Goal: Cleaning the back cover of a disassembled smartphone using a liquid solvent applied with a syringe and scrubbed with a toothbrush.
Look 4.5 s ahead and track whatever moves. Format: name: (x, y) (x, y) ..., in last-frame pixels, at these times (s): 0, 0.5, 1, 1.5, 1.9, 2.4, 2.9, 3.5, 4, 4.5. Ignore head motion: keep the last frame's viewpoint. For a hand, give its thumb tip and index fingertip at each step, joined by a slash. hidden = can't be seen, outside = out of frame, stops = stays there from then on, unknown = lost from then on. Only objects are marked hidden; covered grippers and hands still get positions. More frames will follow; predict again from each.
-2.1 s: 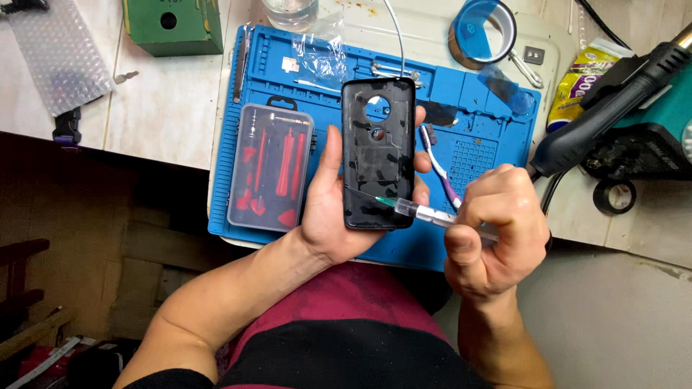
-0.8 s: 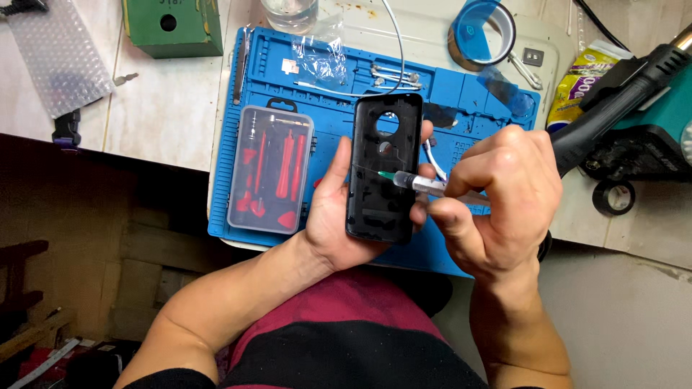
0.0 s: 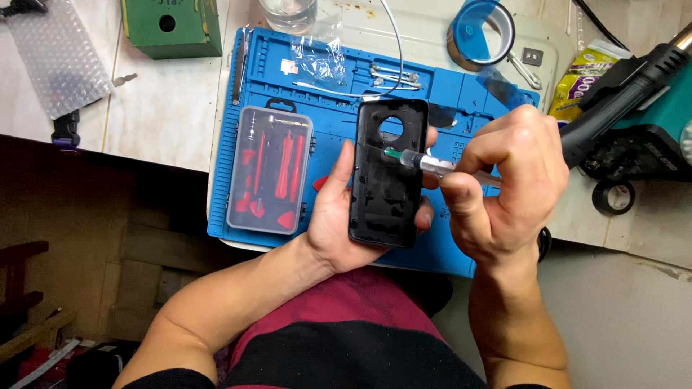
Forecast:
black phone back cover: (388, 173) (393, 174) (396, 178) (395, 180) (390, 180) (395, 182) (394, 181) (385, 173) (357, 154) (356, 138)
syringe with green needle hub: (452, 170) (461, 163) (467, 152) (466, 145) (471, 142) (468, 144) (474, 142) (519, 134) (481, 173) (472, 170)
purple and white toothbrush: (429, 151) (429, 151) (429, 151) (429, 151) (429, 151) (429, 151) (429, 151) (429, 151) (429, 151) (488, 191)
left hand: (347, 142)/(429, 135) (351, 142)/(434, 137) (356, 146)/(429, 161) (357, 148)/(431, 165) (354, 148)/(426, 153) (355, 149)/(422, 151) (354, 148)/(421, 151) (349, 143)/(413, 137) (317, 121)/(396, 114) (310, 112)/(403, 91)
right hand: (455, 183)/(466, 172) (470, 172)/(479, 166) (478, 161)/(485, 157) (475, 149)/(482, 150) (490, 145)/(493, 149) (484, 141)/(487, 151) (495, 138)/(497, 150) (541, 146)/(544, 147) (472, 173)/(488, 184) (462, 193)/(476, 189)

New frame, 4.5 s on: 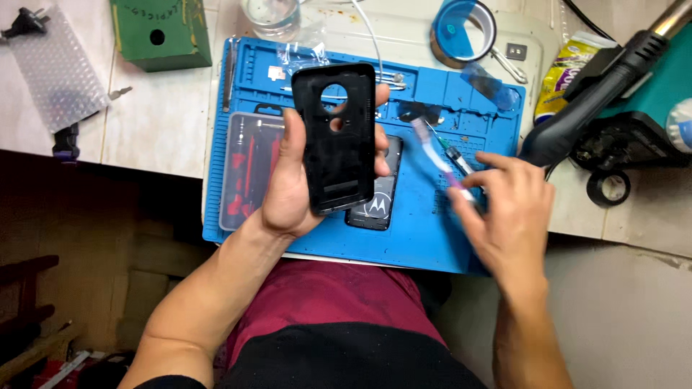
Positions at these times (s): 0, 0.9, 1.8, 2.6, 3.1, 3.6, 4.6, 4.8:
black phone back cover: (336, 137) (333, 134) (247, 125) (278, 129) (266, 114) (267, 119) (344, 141) (353, 142)
purple and white toothbrush: (452, 179) (387, 203) (371, 201) (359, 197) (366, 184) (337, 217) (367, 196) (381, 195)
left hand: (287, 114)/(381, 91) (288, 101)/(374, 88) (190, 143)/(264, 60) (230, 120)/(281, 76) (211, 112)/(260, 61) (206, 112)/(247, 45) (285, 159)/(359, 82) (313, 164)/(366, 86)
right hand: (451, 189)/(465, 185) (391, 205)/(400, 205) (375, 208)/(380, 204) (375, 218)/(360, 194) (379, 204)/(367, 179) (355, 238)/(335, 211) (380, 211)/(366, 177) (394, 206)/(377, 178)

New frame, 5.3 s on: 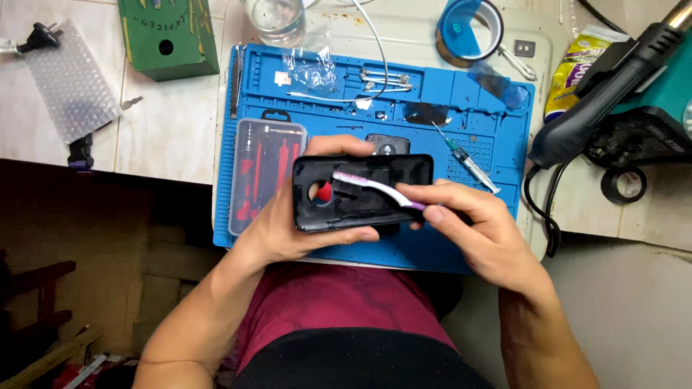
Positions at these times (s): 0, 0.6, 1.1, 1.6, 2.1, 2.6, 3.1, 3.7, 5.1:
black phone back cover: (363, 192) (367, 192) (361, 189) (359, 178) (360, 177) (358, 232) (348, 232) (345, 233) (340, 174)
purple and white toothbrush: (411, 204) (429, 204) (442, 212) (419, 209) (384, 211) (403, 187) (409, 180) (407, 175) (394, 181)
left hand: (372, 235)/(364, 151) (375, 235)/(373, 159) (378, 234)/(364, 156) (380, 227)/(365, 145) (378, 222)/(369, 142) (355, 271)/(389, 209) (354, 242)/(381, 225) (351, 239)/(378, 232) (288, 142)/(349, 130)
right hand: (428, 211)/(403, 191) (446, 212)/(428, 195) (463, 220)/(441, 206) (447, 223)/(416, 202) (408, 216)/(380, 204) (426, 199)/(406, 188) (429, 194)/(412, 178) (423, 182)/(407, 169) (407, 196)/(392, 179)

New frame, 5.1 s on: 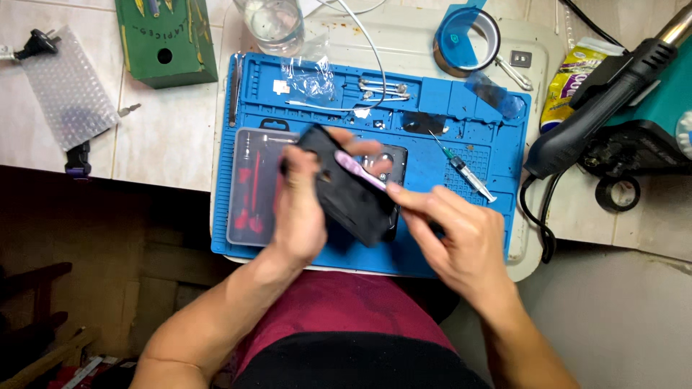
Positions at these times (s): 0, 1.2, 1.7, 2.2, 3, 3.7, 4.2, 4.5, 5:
black phone back cover: (341, 186) (349, 184) (344, 188) (350, 200) (325, 169) (287, 155) (278, 167) (275, 169) (271, 166)
purple and white toothbrush: (394, 191) (375, 224) (385, 201) (388, 202) (369, 230) (396, 246) (403, 207) (393, 212) (379, 228)
left hand: (290, 155)/(350, 141) (279, 154)/(365, 139) (271, 162)/(370, 144) (271, 162)/(398, 154) (240, 137)/(364, 106) (186, 148)/(318, 84) (197, 195)/(320, 102) (205, 196)/(314, 113) (200, 183)/(299, 106)
right hand: (407, 207)/(391, 190) (390, 243)/(372, 221) (398, 221)/(381, 201) (402, 219)/(387, 200) (379, 246)/(366, 228) (412, 257)/(397, 244) (413, 219)/(404, 203) (400, 223)/(390, 213) (387, 235)/(379, 228)

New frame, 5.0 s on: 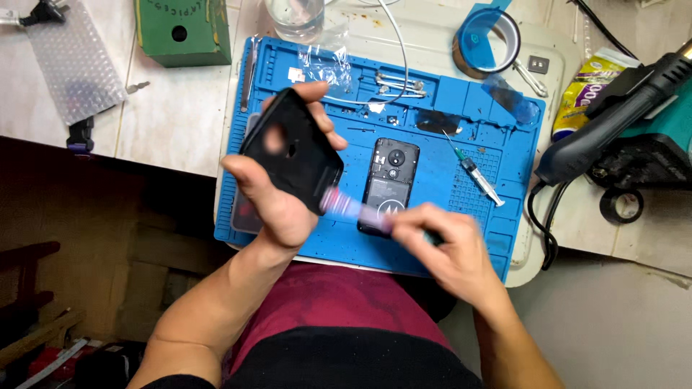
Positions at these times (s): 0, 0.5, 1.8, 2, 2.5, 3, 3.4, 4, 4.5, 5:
black phone back cover: (294, 152) (310, 151) (371, 196) (372, 202) (372, 234) (366, 234) (372, 242) (361, 242) (362, 244) (363, 236)
purple and white toothbrush: (389, 224) (432, 207) (408, 183) (413, 177) (427, 176) (447, 179) (427, 185) (440, 184) (445, 183) (423, 211)
left hand: (224, 165)/(323, 93) (242, 127)/(311, 94) (380, 191)/(379, 159) (388, 202)/(386, 169) (371, 194)/(412, 152) (360, 192)/(405, 152) (374, 206)/(419, 167) (325, 189)/(421, 172) (331, 183)/(427, 179) (330, 176)/(419, 158)
right hand: (397, 231)/(389, 224) (441, 219)/(433, 203) (410, 186)/(423, 183) (416, 179)/(427, 177) (430, 178)/(441, 172) (454, 180)/(464, 178) (433, 190)/(443, 182) (450, 184)/(457, 180) (459, 185)/(466, 185) (433, 215)/(442, 213)

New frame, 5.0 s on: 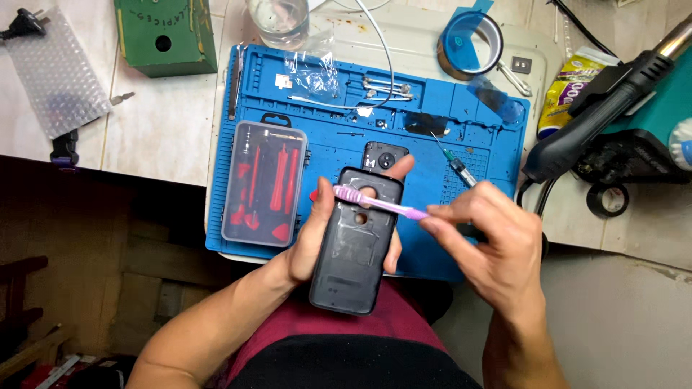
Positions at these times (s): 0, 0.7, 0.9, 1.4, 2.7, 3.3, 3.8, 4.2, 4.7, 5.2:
black phone back cover: (356, 241) (362, 238) (362, 239) (362, 239) (367, 194) (362, 184) (358, 175) (333, 160) (310, 156) (325, 164)
purple and white toothbrush: (414, 214) (415, 198) (419, 192) (417, 210) (414, 202) (416, 217) (401, 241) (417, 234) (399, 229) (416, 214)
left hand: (321, 182)/(409, 161) (322, 187)/(401, 154) (319, 193)/(404, 157) (313, 200)/(400, 158) (320, 156)/(408, 155) (327, 148)/(415, 157) (316, 145)/(407, 146) (295, 143)/(369, 112) (269, 154)/(339, 109) (287, 153)/(349, 122)
right hand: (424, 218)/(433, 216) (426, 204)/(435, 209) (430, 196)/(440, 196) (429, 220)/(430, 217) (423, 212)/(437, 205) (424, 227)/(436, 220) (408, 255)/(414, 243) (422, 247)/(429, 237) (407, 239)/(412, 233) (417, 221)/(432, 218)

